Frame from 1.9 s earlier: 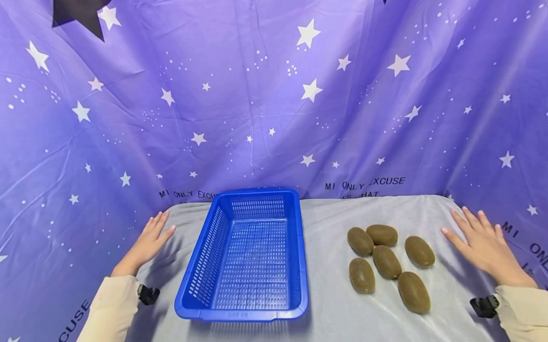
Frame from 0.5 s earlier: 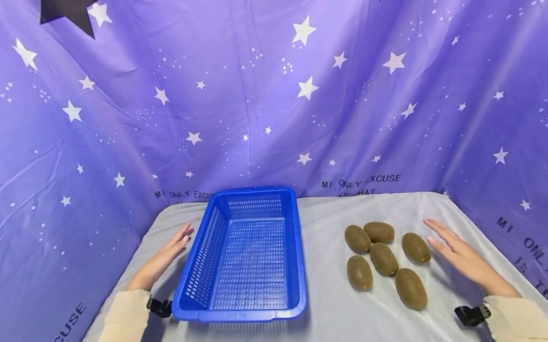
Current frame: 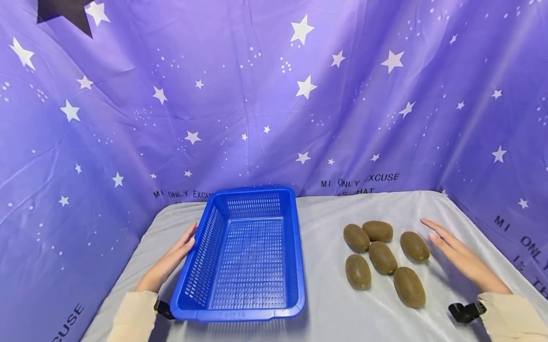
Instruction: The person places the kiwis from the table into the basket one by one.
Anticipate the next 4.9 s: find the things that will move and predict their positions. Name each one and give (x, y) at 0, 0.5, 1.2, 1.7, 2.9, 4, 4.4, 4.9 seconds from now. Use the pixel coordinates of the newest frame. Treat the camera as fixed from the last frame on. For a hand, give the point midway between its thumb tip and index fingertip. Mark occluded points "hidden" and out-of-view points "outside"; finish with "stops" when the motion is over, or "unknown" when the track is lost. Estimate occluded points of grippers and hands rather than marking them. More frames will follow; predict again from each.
brown kiwi: (414, 246) (414, 246) (414, 246) (414, 246) (409, 237) (361, 225) (343, 222) (323, 222)
right hand: (434, 229) (431, 229) (423, 238) (421, 247) (416, 238) (365, 225) (347, 223) (328, 222)

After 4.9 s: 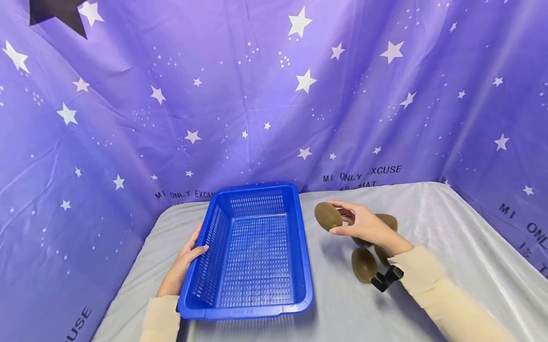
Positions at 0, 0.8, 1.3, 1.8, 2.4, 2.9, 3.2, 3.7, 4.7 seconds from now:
brown kiwi: (328, 217) (300, 222) (290, 230) (287, 235) (254, 221) stops
right hand: (333, 217) (304, 223) (291, 231) (290, 236) (291, 234) (302, 233) (316, 237) (354, 237) (413, 258)

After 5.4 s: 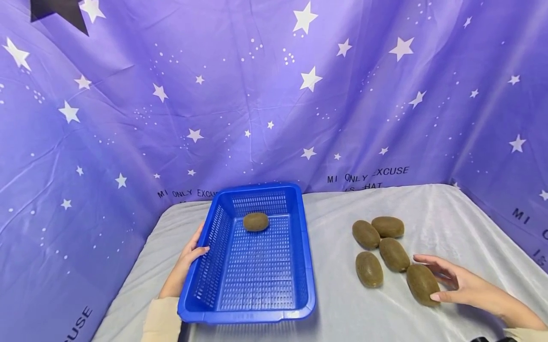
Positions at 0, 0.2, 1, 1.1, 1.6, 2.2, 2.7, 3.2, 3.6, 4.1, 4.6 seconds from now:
brown kiwi: (423, 285) (423, 284) (425, 285) (425, 284) (426, 282) (421, 273) (396, 262) (374, 255) (358, 248) (341, 239) (318, 234)
right hand: (431, 277) (432, 280) (431, 281) (430, 281) (432, 277) (428, 270) (403, 257) (380, 249) (364, 241) (344, 231) (321, 228)

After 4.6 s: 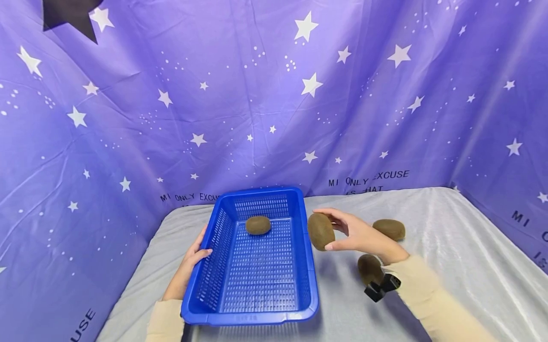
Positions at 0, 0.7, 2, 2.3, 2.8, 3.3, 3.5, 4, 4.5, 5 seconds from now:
brown kiwi: (321, 231) (296, 231) (247, 238) stops
right hand: (323, 230) (300, 231) (296, 231) (300, 229) (319, 233) (346, 231) (356, 233) (371, 247) (391, 248) (397, 250)

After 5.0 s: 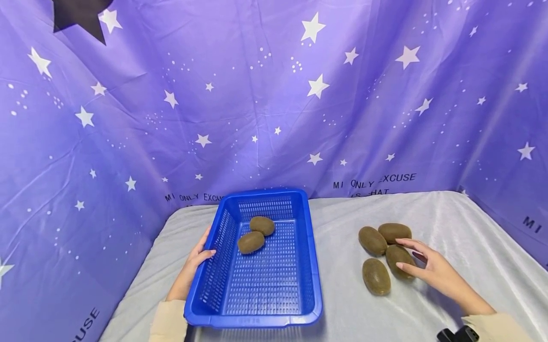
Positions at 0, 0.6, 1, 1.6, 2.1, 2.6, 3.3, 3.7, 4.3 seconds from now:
brown kiwi: (400, 261) (400, 261) (401, 260) (401, 259) (398, 252) (386, 241) (364, 233) (349, 231) (320, 231)
right hand: (403, 255) (403, 257) (403, 260) (405, 259) (401, 252) (389, 241) (364, 232) (350, 228) (320, 229)

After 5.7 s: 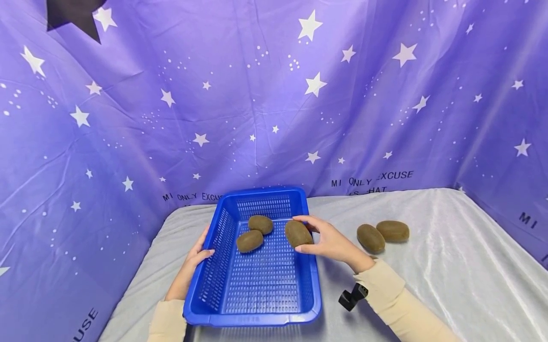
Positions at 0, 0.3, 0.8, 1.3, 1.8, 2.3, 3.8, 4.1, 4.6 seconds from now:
brown kiwi: (299, 236) (299, 236) (262, 250) stops
right hand: (298, 234) (297, 234) (298, 233) (317, 234) (350, 247) (370, 259) (378, 272) stops

